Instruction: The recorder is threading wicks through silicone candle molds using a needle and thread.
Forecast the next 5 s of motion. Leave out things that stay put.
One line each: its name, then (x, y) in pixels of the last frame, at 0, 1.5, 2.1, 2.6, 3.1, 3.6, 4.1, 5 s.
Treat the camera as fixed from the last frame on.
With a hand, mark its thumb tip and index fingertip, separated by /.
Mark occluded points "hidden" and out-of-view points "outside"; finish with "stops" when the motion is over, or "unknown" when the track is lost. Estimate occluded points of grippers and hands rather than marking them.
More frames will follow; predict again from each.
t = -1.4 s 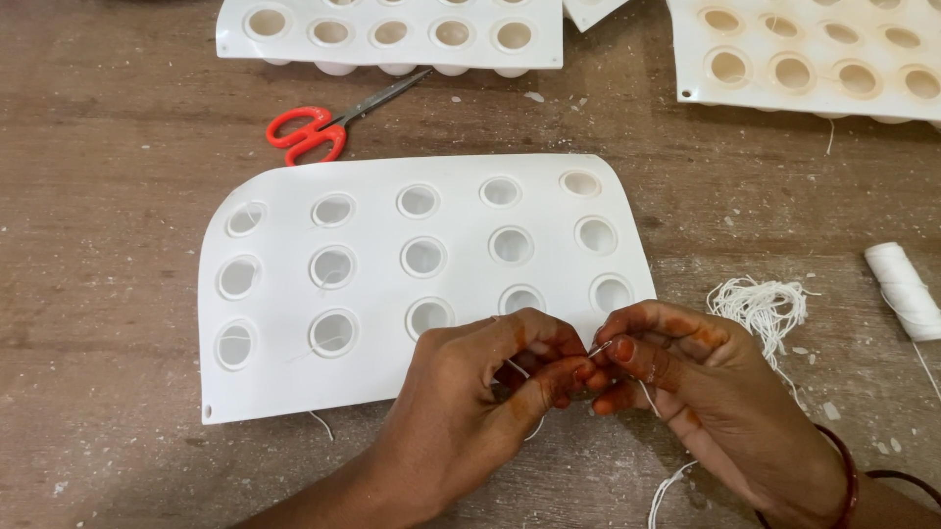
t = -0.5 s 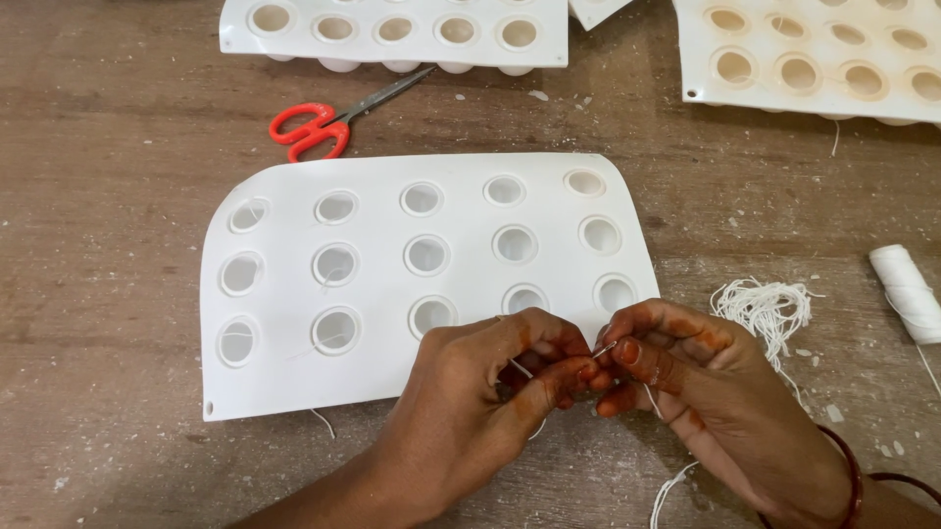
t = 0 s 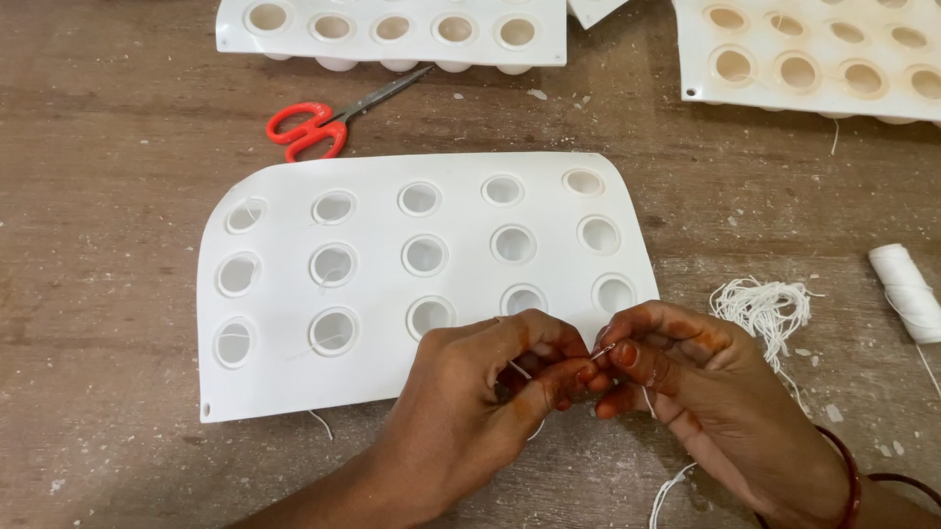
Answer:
white silicone candle mold: (425, 270) (425, 270) (434, 273) (466, 266) (475, 269) (479, 271) (483, 276) (486, 301)
long metal needle: (569, 370) (661, 272) (676, 304) (565, 389) (557, 395) (538, 383) (525, 378) (488, 348)
short white wick: (644, 389) (764, 260) (783, 339) (647, 454) (632, 460) (612, 473) (575, 462) hidden
left hand: (561, 382)/(573, 358) (521, 312)/(494, 273) (459, 317)/(455, 265) (459, 292)/(463, 256) (469, 294)/(475, 258) (478, 300)/(485, 267) (501, 310)/(491, 290) (470, 343)/(481, 327)
right hand: (634, 351)/(607, 343) (744, 263)/(731, 264) (801, 322)/(752, 308) (738, 510)/(685, 440) (806, 471)/(763, 407) (605, 464)/(577, 426) (564, 447)/(582, 427) (571, 467)/(568, 443)

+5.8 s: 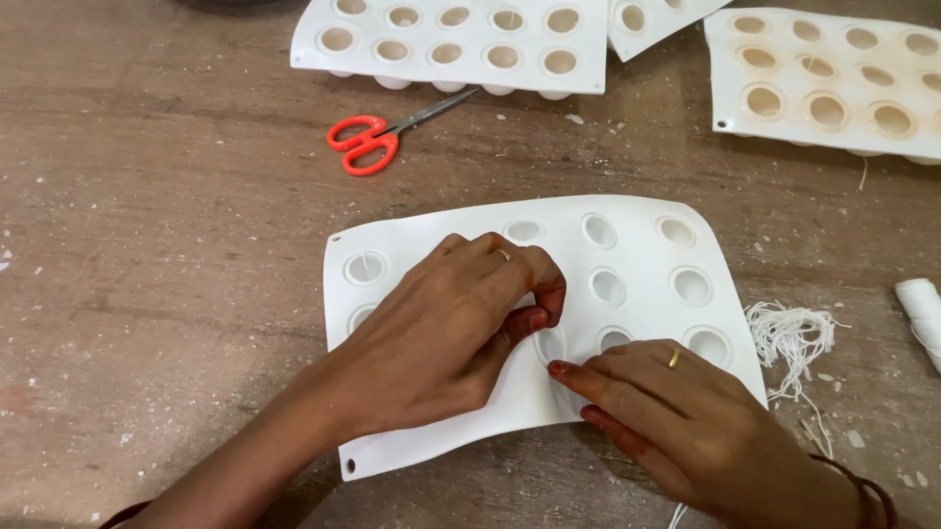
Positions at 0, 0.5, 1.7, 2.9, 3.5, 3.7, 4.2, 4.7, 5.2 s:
white silicone candle mold: (532, 312) (536, 313) (536, 313) (501, 282) (346, 252) (346, 252) (348, 251) (547, 290) (548, 260)
long metal needle: hidden hidden hidden hidden hidden hidden (357, 271) (465, 331) (437, 309)
left hand: (528, 324)/(543, 309) (545, 300)/(552, 298) (470, 224)/(461, 211) (431, 195)/(411, 245) (612, 359)/(595, 338) (551, 286)/(494, 219) (440, 247)/(459, 218) (626, 401)/(594, 371) (547, 358)/(577, 303)
right hand: (587, 431)/(561, 373) (587, 434)/(559, 378) (566, 444)/(549, 366) (683, 355)/(691, 321) (688, 352)/(691, 323) (682, 354)/(687, 327) (675, 368)/(675, 338) (721, 322)/(729, 297) (681, 351)/(664, 251)

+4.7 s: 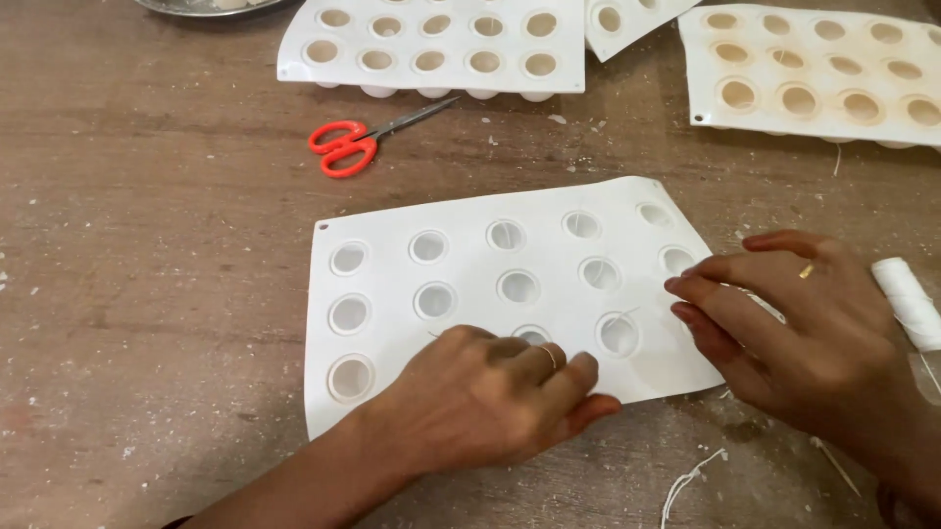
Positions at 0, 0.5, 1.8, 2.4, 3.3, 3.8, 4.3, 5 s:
white silicone candle mold: (515, 294) (519, 263) (510, 254) stops
long metal needle: (438, 336) (411, 316) hidden hidden hidden hidden hidden hidden
bundle of cut white wicks: (765, 306) hidden (672, 372) (741, 353) (766, 322) (709, 361) (663, 380) (785, 338)
left hand: (596, 399)/(565, 371) (522, 360)/(549, 305) (601, 377)/(591, 381) (572, 327)/(569, 338) (599, 387)/(586, 380) (606, 384)/(606, 371) (604, 404)/(615, 375) (576, 348)/(576, 344)
right hand: (685, 318)/(691, 295) (650, 348)/(630, 251) (663, 407)/(647, 373) (753, 362)/(724, 329) (746, 318)/(729, 281) (699, 384)/(689, 357) (673, 414)/(662, 381) (785, 347)/(785, 320)

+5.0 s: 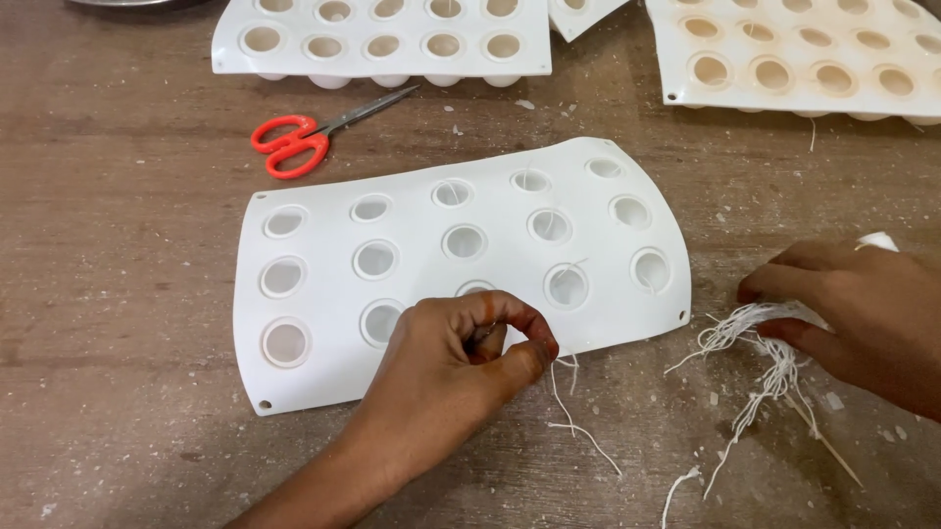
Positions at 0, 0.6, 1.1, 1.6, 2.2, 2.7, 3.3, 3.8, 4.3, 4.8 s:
long metal needle: hidden hidden hidden hidden hidden (554, 334) (567, 387) (589, 327) (555, 327) (571, 344)
bundle of cut white wicks: (753, 331) (786, 322) stops
short white wick: (559, 360) (614, 391) (627, 363) (610, 383) (620, 403) (634, 345) (598, 398) (672, 328) (595, 375) (639, 375)
left hand: (541, 359)/(542, 353) (578, 392)/(581, 385) (583, 394)/(591, 386) (574, 389)/(590, 390) (557, 393)/(573, 392) (513, 350)/(544, 333) (559, 412)/(568, 304) (494, 297)/(550, 295) (521, 311)/(542, 287) (562, 361)/(575, 342)
right hand: (753, 336)/(751, 309) (618, 408)/(608, 362) (636, 378)/(629, 351) (617, 411)/(602, 332) (608, 405)/(598, 366) (639, 350)/(625, 333) (597, 404)/(583, 378) (673, 310)/(654, 310) (606, 365)/(598, 369) (651, 327)/(623, 353)

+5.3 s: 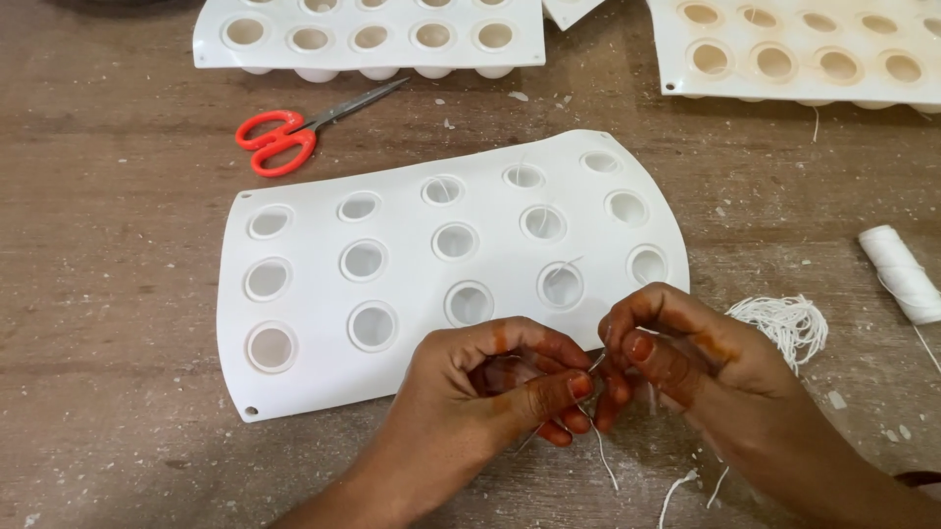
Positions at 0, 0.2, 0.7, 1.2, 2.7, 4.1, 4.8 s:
short white wick: (647, 367) (631, 382) (629, 385) (630, 388) (595, 404) (629, 400) (592, 432)
left hand: (570, 385)/(586, 369) (570, 383)/(587, 366) (570, 383)/(588, 368) (573, 385)/(589, 374) (568, 402)/(583, 394) (567, 394)/(580, 384) (588, 423)/(589, 410)
right hand: (641, 338)/(615, 354) (627, 351)/(607, 341) (629, 361)/(615, 352) (629, 368)/(615, 355) (617, 404)/(604, 370) (656, 416)/(638, 382) (619, 420)/(608, 384)

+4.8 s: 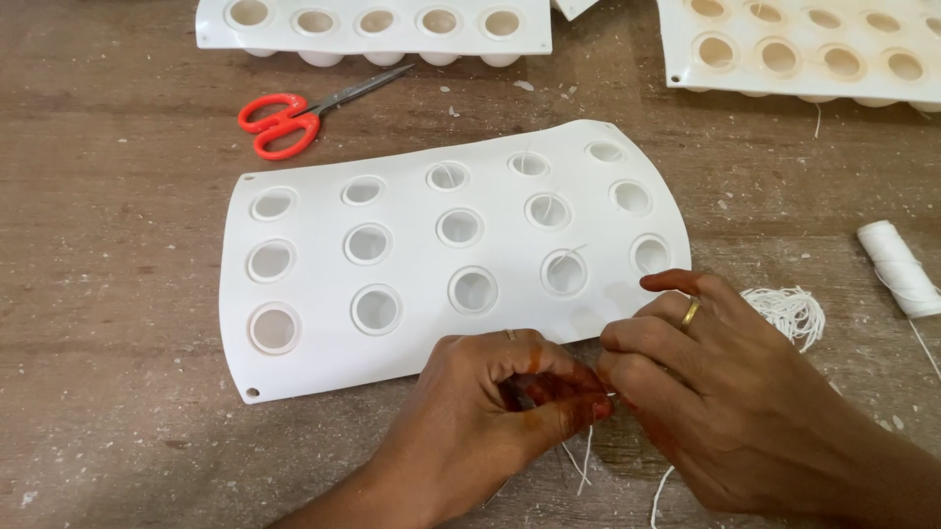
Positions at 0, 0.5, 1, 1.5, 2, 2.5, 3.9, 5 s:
long metal needle: hidden hidden hidden hidden (563, 421) (540, 444) (591, 388) (594, 388)
short white wick: (593, 423) (593, 422) (595, 412) (594, 416) (589, 424) (594, 424) (614, 405) (610, 410)
right hand: (619, 412)/(610, 376) (629, 389)/(630, 375) (623, 403)/(601, 366) (625, 400)/(608, 384) (655, 357)/(652, 349) (628, 409)/(611, 389) (627, 380)/(625, 321) (624, 382)/(633, 314)

